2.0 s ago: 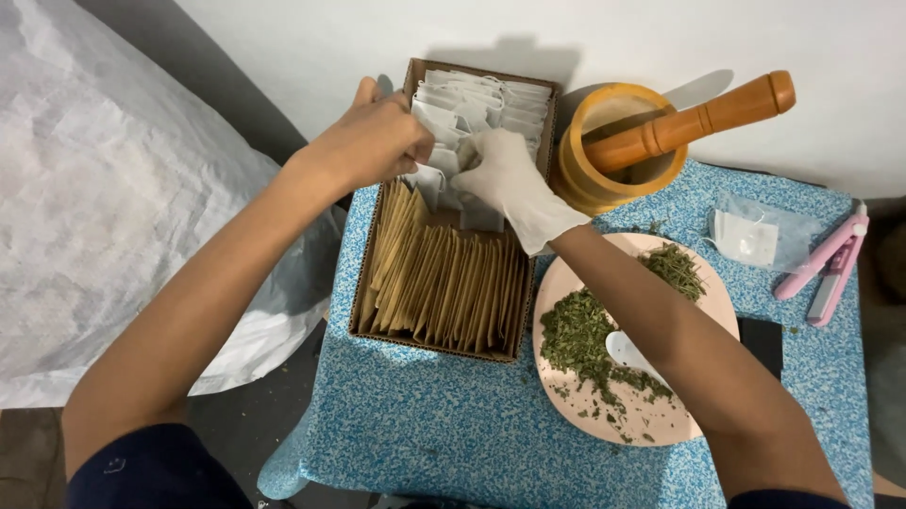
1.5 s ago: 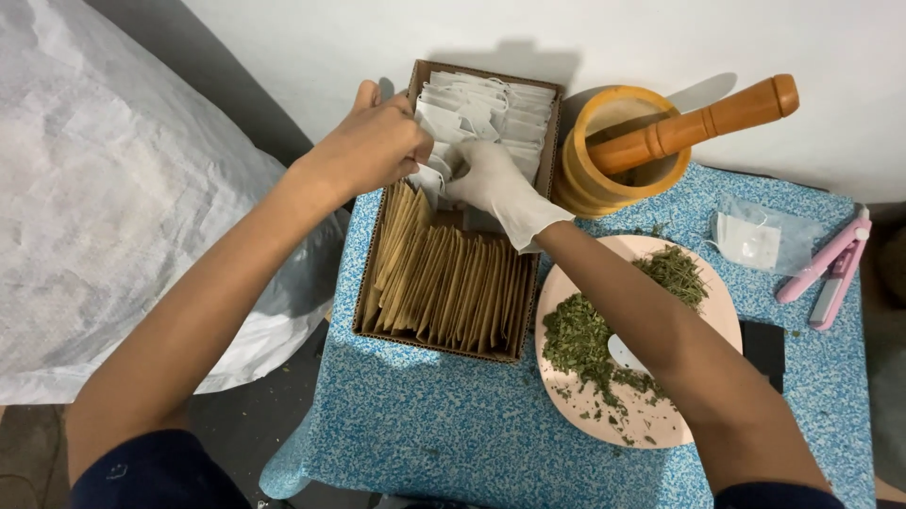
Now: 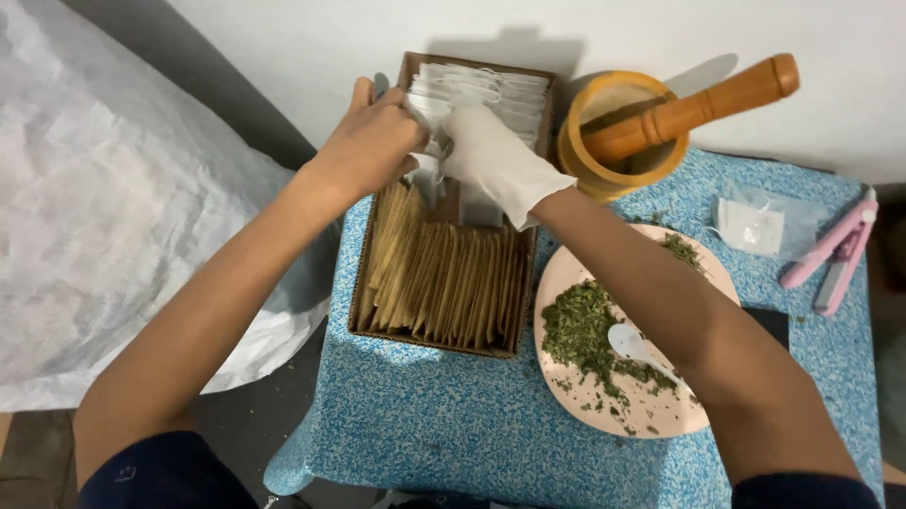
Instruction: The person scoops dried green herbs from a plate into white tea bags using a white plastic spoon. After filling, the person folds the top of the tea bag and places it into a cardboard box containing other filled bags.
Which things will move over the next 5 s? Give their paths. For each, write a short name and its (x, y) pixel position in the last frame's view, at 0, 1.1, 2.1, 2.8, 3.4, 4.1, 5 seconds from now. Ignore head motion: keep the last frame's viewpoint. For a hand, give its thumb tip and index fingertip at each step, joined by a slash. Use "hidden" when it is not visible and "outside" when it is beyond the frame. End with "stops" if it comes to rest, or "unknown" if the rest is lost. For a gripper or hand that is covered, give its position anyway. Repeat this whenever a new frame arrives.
clear plastic packet of empty tea bags: (762, 225) (828, 257) (892, 253) (897, 256) (846, 263) (837, 266) (853, 258)
left hand: (404, 166)/(400, 160) (724, 226)/(748, 233) (805, 233)/(813, 226) (813, 270)/(816, 237) (827, 271)/(819, 258) (822, 271)/(820, 259) (798, 266)/(808, 253)
right hand: (456, 165)/(450, 171) (814, 254)/(832, 222) (863, 265)/(898, 239) (880, 287)/outside (817, 276)/(845, 258) (816, 278)/(849, 259) (854, 280)/(881, 284)

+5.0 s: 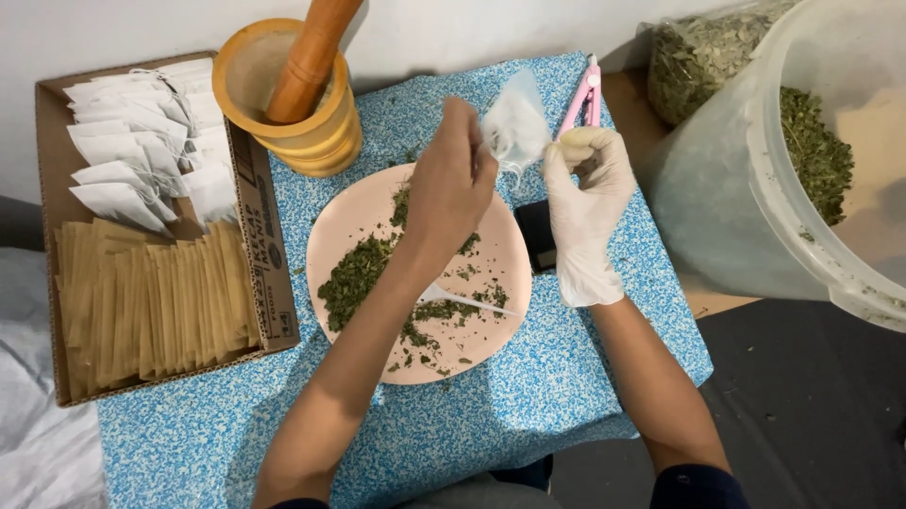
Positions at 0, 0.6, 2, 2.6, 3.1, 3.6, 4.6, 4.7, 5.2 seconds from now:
clear plastic packet of empty tea bags: (515, 123) (533, 115) (518, 133) (524, 133) (483, 129) stops
white drawstring tea bag: hidden hidden (460, 149) (415, 155) (417, 196) (378, 243) (341, 287) (335, 280) (337, 279)
left hand: (482, 151)/(479, 135) (491, 157)/(515, 152) (425, 153)/(432, 146) (359, 151)/(394, 158) (368, 194)/(351, 165) (355, 266)/(350, 266) (356, 321)/(314, 257) (353, 321)/(311, 257) (336, 299)/(319, 265)
right hand: (548, 144)/(567, 138) (559, 148)/(571, 137) (527, 150)/(542, 143) (528, 144)/(537, 139) (485, 157)/(432, 173) (402, 236)/(426, 258) (351, 257)/(380, 286) (349, 259)/(369, 287) (343, 272)/(357, 294)

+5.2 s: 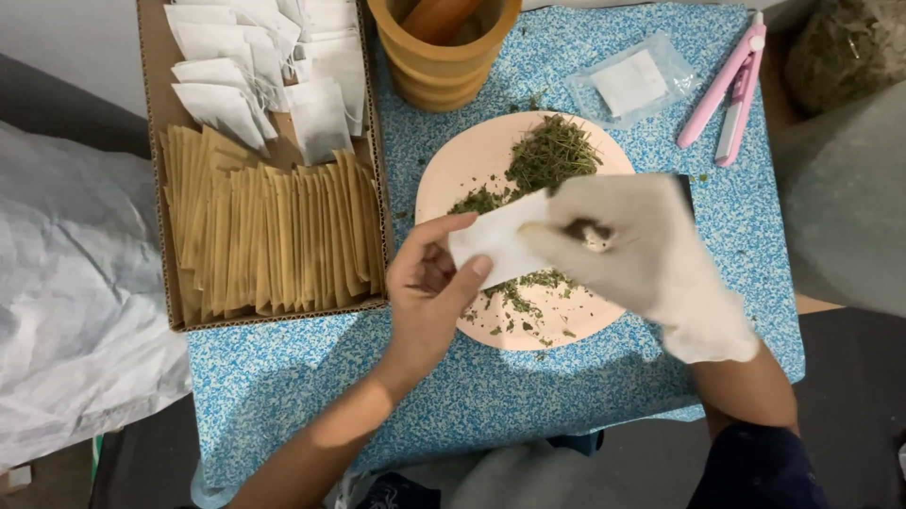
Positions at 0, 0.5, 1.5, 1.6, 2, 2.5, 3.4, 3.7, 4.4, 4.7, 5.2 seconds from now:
white drawstring tea bag: (501, 240) (518, 216) (498, 280) (501, 275) (496, 268) (511, 251) (514, 239) (502, 220) (482, 228) (482, 219) (501, 229)
left hand: (485, 260)/(469, 220) (504, 276)/(462, 218) (530, 309)/(491, 243) (531, 295)/(496, 242) (516, 273)/(491, 228) (496, 261)/(484, 224) (486, 251)/(485, 233) (506, 280)/(483, 245) (487, 259)/(490, 245) (482, 253)/(488, 227) (494, 257)/(493, 233)
right hand: (524, 236)/(536, 263) (558, 215)/(564, 219) (521, 241)/(508, 231) (494, 277)/(502, 262) (497, 262)/(489, 202) (517, 248)/(504, 187) (529, 247)/(504, 189) (516, 230)/(500, 181) (464, 219)/(464, 198) (490, 233)/(469, 186) (514, 187)/(496, 152)

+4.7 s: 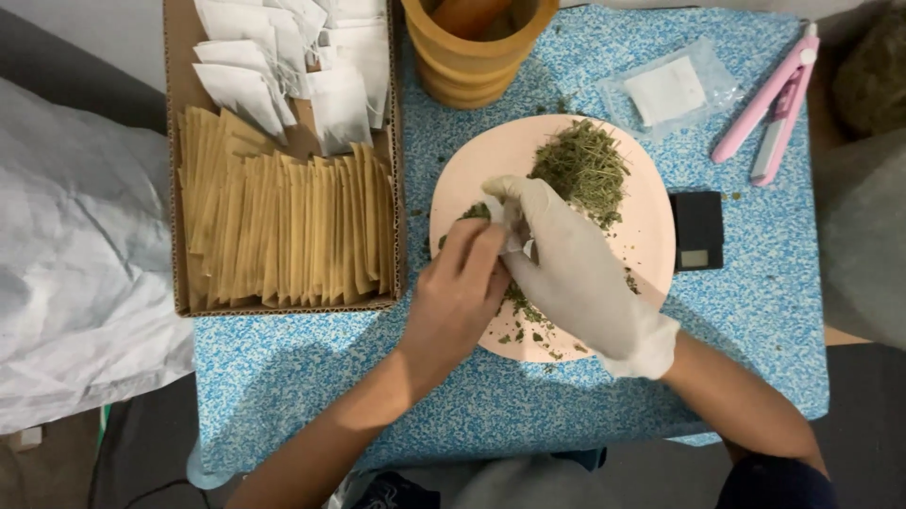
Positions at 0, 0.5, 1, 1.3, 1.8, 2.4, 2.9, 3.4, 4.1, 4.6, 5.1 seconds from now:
white drawstring tea bag: (500, 223) (519, 236) (502, 241) (505, 249) (494, 245) (489, 237) (518, 207) (536, 179) (544, 164) (595, 102) (593, 188)
left hand: (496, 258)/(505, 232) (509, 265)/(510, 239) (511, 250)/(489, 238) (516, 257)/(489, 250) (505, 249)/(480, 235) (489, 246)/(463, 288) (533, 223)/(506, 276) (537, 194)/(507, 236) (536, 165)/(492, 208) (604, 211)/(541, 117) (604, 171)/(615, 117)
right hand: (507, 239)/(489, 188) (537, 194)/(520, 154) (520, 239)/(514, 230) (520, 229)/(509, 223) (520, 199)/(516, 195) (501, 290)/(534, 287) (551, 260)/(575, 243) (548, 237)/(535, 224) (543, 236)/(547, 220) (618, 172)/(649, 126) (600, 195)/(612, 142)

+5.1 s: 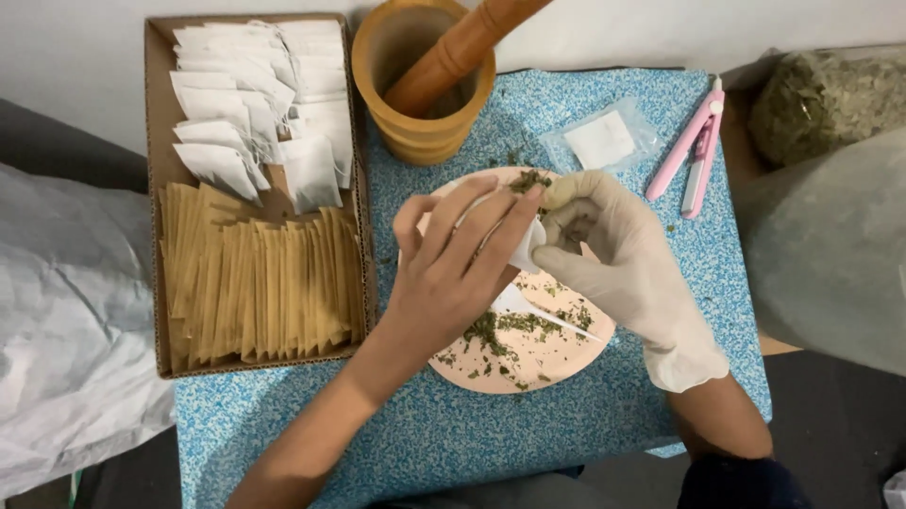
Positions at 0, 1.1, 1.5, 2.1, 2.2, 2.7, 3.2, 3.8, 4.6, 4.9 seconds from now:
white drawstring tea bag: (528, 246) (471, 344) (466, 328) (456, 321) (456, 318) (455, 317) (450, 310) stops
white plastic spoon: (531, 308) (532, 288) (595, 351) (502, 338) (497, 332) (523, 298) (515, 264) (518, 264) (504, 276) (507, 270)
left hand: (537, 230)/(535, 192) (494, 358)/(484, 313) (486, 343)/(474, 299) (475, 341)/(457, 285) (477, 339)/(458, 281) (476, 335)/(454, 279) (474, 329)/(449, 274) stops
right hand: (535, 251)/(540, 207) (558, 304)/(571, 302) (639, 375)/(637, 366) (527, 352)/(528, 345) (523, 345)/(524, 336) (553, 313)/(552, 306) (542, 261)/(543, 253) (547, 260)/(550, 258) (530, 268)/(536, 271) (534, 263)/(533, 259)

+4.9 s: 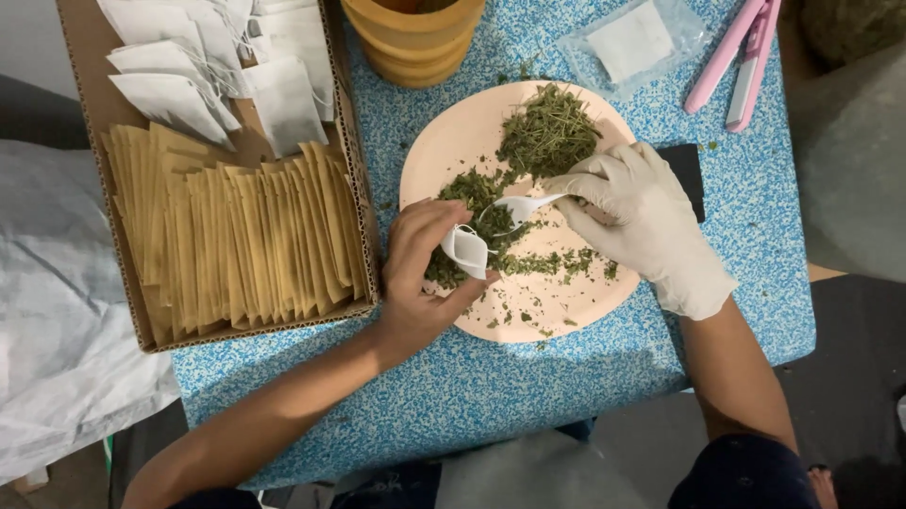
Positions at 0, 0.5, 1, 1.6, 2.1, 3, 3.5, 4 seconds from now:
white plastic spoon: (527, 205) (539, 193) (538, 197) (536, 201) (540, 200) (556, 188) (533, 228) (533, 231)
right hand: (557, 194)/(556, 190) (572, 186)/(570, 189) (573, 193)/(574, 193) (575, 194)/(574, 197) (574, 192)/(575, 193) (601, 179)/(587, 166) (604, 212)/(568, 195) (603, 218)/(574, 199)

